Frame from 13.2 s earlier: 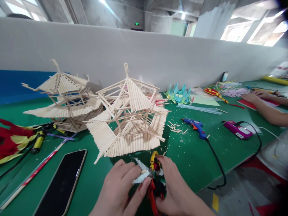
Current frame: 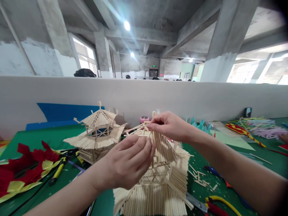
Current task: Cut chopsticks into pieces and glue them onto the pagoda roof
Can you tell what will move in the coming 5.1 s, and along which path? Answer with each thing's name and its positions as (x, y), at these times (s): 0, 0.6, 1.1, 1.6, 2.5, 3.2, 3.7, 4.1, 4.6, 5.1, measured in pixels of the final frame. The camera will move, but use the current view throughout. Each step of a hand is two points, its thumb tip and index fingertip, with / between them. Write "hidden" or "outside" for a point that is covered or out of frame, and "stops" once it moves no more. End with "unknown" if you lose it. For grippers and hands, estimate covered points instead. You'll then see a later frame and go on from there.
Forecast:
short cut chopstick piece: (149, 136) (151, 131) (152, 131) (152, 131) (153, 130) (152, 129) (152, 131) (150, 134) (148, 136) (147, 138)
left hand: (148, 158)/(157, 150) (152, 151)/(153, 151) (153, 150)/(153, 152) (156, 151)/(156, 152) (159, 149)/(157, 152) (160, 147)/(156, 150) (158, 146)/(155, 150) (154, 170)/(151, 145) (155, 164)/(152, 148) (154, 164)/(154, 151)
right hand: (147, 125)/(151, 133) (158, 122)/(155, 124) (156, 124)/(153, 126) (157, 126)/(153, 128) (157, 127)/(152, 128) (158, 127)/(152, 129) (158, 127)/(152, 129) (158, 128)/(152, 130) stops

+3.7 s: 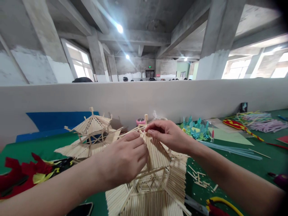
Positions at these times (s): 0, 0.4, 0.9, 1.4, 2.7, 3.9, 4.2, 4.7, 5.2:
short cut chopstick piece: (143, 136) (141, 139) (140, 142) stops
left hand: (148, 153)/(148, 157) (147, 180)/(142, 152) (148, 173)/(144, 155) (147, 172)/(146, 158) (145, 173)/(147, 159) (145, 170)/(147, 159) stops
right hand: (150, 132)/(144, 134) (149, 133)/(144, 135) (149, 134)/(142, 134) (149, 135)/(142, 137) (149, 135)/(142, 136) (151, 136)/(143, 136) (151, 136)/(143, 136) (150, 137)/(142, 137) (147, 132)/(150, 131)

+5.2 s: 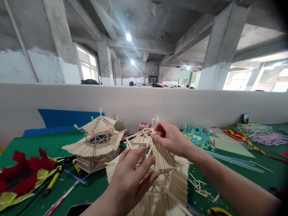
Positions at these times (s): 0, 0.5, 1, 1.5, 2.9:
left hand: (151, 170)/(155, 160) (152, 171)/(156, 159) (153, 173)/(155, 160) (147, 149)/(153, 140) (147, 145)/(153, 136)
right hand: (155, 135)/(157, 134) (152, 136)/(157, 134) (155, 130)/(158, 132) (172, 136)/(173, 139) (187, 145)/(186, 147)

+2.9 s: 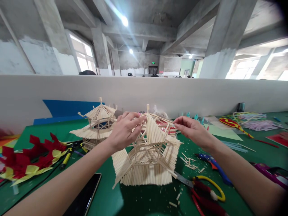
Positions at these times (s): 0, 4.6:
left hand: (140, 125)/(146, 119) outside/(151, 214)
right hand: (174, 125)/(174, 126) (182, 209)/(174, 209)

